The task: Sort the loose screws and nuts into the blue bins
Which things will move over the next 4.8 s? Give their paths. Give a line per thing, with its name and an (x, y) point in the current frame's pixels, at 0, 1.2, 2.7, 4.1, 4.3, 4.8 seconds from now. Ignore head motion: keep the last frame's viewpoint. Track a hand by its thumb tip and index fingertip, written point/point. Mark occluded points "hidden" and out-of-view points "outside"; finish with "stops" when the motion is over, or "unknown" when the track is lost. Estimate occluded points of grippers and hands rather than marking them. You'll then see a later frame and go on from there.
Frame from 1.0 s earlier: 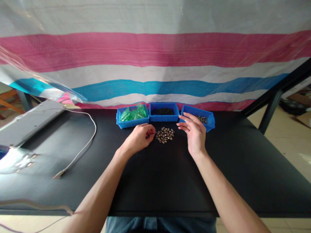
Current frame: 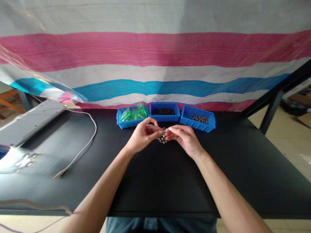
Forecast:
small metal fastener: hidden hidden hidden hidden (157, 135) (163, 132)
left hand: (165, 132)/(157, 126) (156, 136)/(159, 135) (156, 135)/(158, 134) (155, 139)/(157, 140) (156, 137)/(158, 135) (164, 134)/(159, 125)
right hand: (170, 128)/(166, 131) (189, 117)/(186, 113) (176, 123)/(172, 120) (192, 118)/(191, 112) (186, 119)/(183, 117) (164, 134)/(163, 132)

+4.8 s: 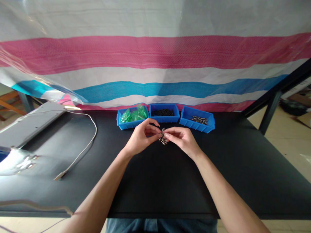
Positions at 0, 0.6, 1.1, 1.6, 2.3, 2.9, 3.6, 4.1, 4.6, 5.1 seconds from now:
small metal fastener: hidden hidden hidden (158, 132) (165, 130) (168, 129) hidden hidden hidden hidden
small metal fastener: hidden hidden hidden hidden hidden hidden hidden (163, 131) (165, 132) (180, 121)
left hand: (164, 135)/(159, 127) (165, 134)/(160, 127) (156, 135)/(159, 134) (156, 133)/(160, 132) (165, 131)/(160, 126) (164, 130)/(164, 129) (157, 134)/(161, 133) (164, 131)/(157, 128) (166, 133)/(158, 129) (156, 135)/(166, 128)
right hand: (164, 135)/(162, 133) (165, 136)/(164, 133) (189, 119)/(195, 112) (181, 121)/(182, 117) (168, 130)/(164, 129) (170, 127)/(168, 128) (189, 118)/(190, 114) (171, 127)/(166, 128) (168, 129)/(164, 130) (188, 118)/(185, 116)

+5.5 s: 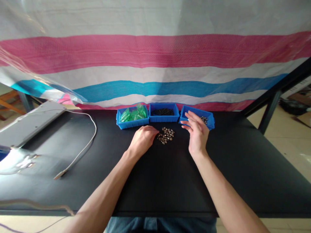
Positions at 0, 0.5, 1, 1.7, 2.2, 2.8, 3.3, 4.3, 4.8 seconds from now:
small metal fastener: hidden (159, 129) (164, 130) (177, 121) hidden hidden hidden hidden hidden
left hand: (156, 132)/(161, 132) (161, 130)/(160, 127) (165, 130)/(162, 123) (157, 136)/(170, 129) (157, 133)/(163, 131) (159, 131)/(162, 126) (164, 132)/(158, 121) (156, 133)/(161, 131) (163, 133)/(161, 120)
right hand: (189, 119)/(188, 111) (176, 123)/(171, 121) (169, 128)/(165, 127) (184, 119)/(181, 118) (192, 117)/(190, 112) (185, 119)/(180, 116) (169, 128)/(164, 131) (190, 119)/(189, 113) (167, 129)/(163, 129)

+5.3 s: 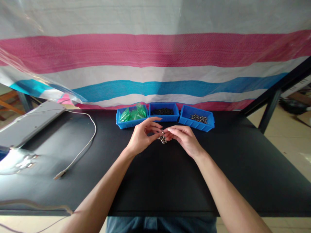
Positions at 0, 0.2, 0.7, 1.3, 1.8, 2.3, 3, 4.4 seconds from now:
small metal fastener: (163, 132) (168, 127) hidden hidden hidden hidden hidden hidden
small metal fastener: hidden hidden hidden (158, 131) (163, 132) (172, 124) hidden hidden
left hand: (164, 134)/(162, 120) (160, 132)/(163, 126) (155, 134)/(164, 132) (158, 131)/(161, 123) (163, 133)/(160, 120) (158, 134)/(168, 131) (154, 134)/(159, 133) (166, 131)/(161, 123)
right hand: (168, 129)/(164, 131) (174, 123)/(170, 126) (188, 119)/(188, 110) (178, 122)/(173, 120) (166, 131)/(162, 130) (180, 121)/(175, 121) (187, 118)/(188, 112) (168, 130)/(164, 129)

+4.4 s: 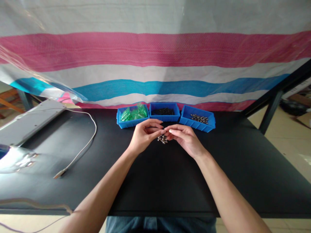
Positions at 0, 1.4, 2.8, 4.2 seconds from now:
left hand: (167, 131)/(162, 123) (164, 129)/(160, 122) (155, 137)/(165, 134) (157, 139)/(162, 136)
right hand: (170, 130)/(165, 129) (172, 126)/(168, 124) (195, 118)/(196, 110) (169, 144)/(169, 139)

